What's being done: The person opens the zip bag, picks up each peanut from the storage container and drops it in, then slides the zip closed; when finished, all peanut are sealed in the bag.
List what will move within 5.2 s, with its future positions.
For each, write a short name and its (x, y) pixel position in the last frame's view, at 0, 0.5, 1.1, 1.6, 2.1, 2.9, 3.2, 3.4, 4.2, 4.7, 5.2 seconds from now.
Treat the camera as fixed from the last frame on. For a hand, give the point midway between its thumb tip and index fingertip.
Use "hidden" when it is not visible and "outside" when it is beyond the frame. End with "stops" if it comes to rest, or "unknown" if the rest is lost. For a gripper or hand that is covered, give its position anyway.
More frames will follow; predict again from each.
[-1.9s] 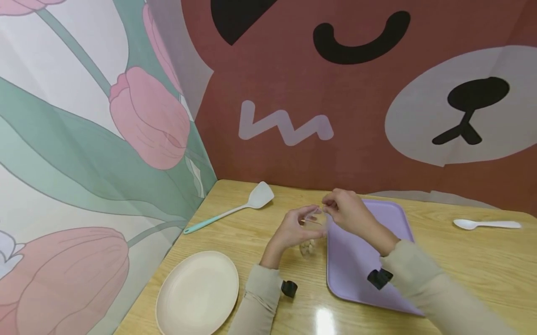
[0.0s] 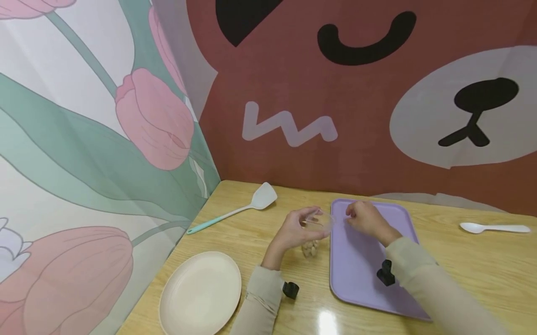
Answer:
peanut: (347, 220) (348, 224) (350, 217) (334, 207) (317, 213) hidden hidden hidden hidden hidden hidden
peanut: hidden hidden hidden hidden hidden hidden hidden (353, 220) (352, 218) (353, 217) (335, 202)
right hand: (349, 218) (350, 225) (352, 219) (335, 209) (321, 216) (321, 219) (335, 210) (348, 208) (355, 220) (356, 218) (338, 205)

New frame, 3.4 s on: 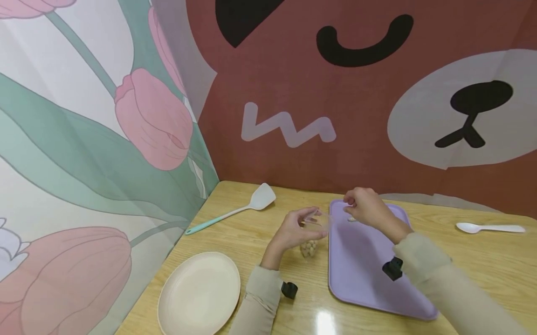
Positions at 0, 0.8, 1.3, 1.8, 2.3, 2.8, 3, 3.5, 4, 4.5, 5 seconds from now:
clear zip bag: (312, 236) (312, 234) (312, 235) (312, 236) (311, 237) (311, 237) (311, 237) (312, 236) (319, 223) (334, 221) (329, 227)
peanut: (352, 221) (350, 218) (351, 217) (334, 202) (315, 212) (311, 220) hidden hidden hidden hidden hidden
left hand: (326, 221) (324, 219) (324, 219) (325, 220) (324, 219) (325, 219) (325, 219) (324, 219) (316, 206) (319, 203) (327, 206)
right hand: (346, 208) (353, 220) (354, 218) (337, 205) (318, 214) (317, 218) (317, 218) (320, 228) (340, 212) (362, 200) (333, 209)

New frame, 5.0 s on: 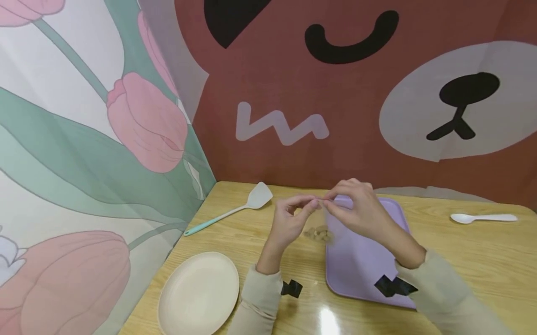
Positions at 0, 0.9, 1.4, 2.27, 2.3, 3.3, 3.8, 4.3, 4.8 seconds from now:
right hand: (326, 204) (324, 205) (326, 206) (332, 206) (332, 206) (334, 208) (339, 207) (345, 207) (354, 209)

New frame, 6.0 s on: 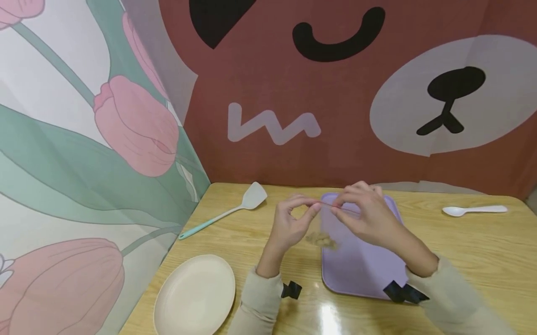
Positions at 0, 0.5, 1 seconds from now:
clear zip bag: (328, 227) (334, 229) (297, 251)
left hand: (323, 206) (319, 206) (285, 230)
right hand: (335, 212) (357, 217) (323, 238)

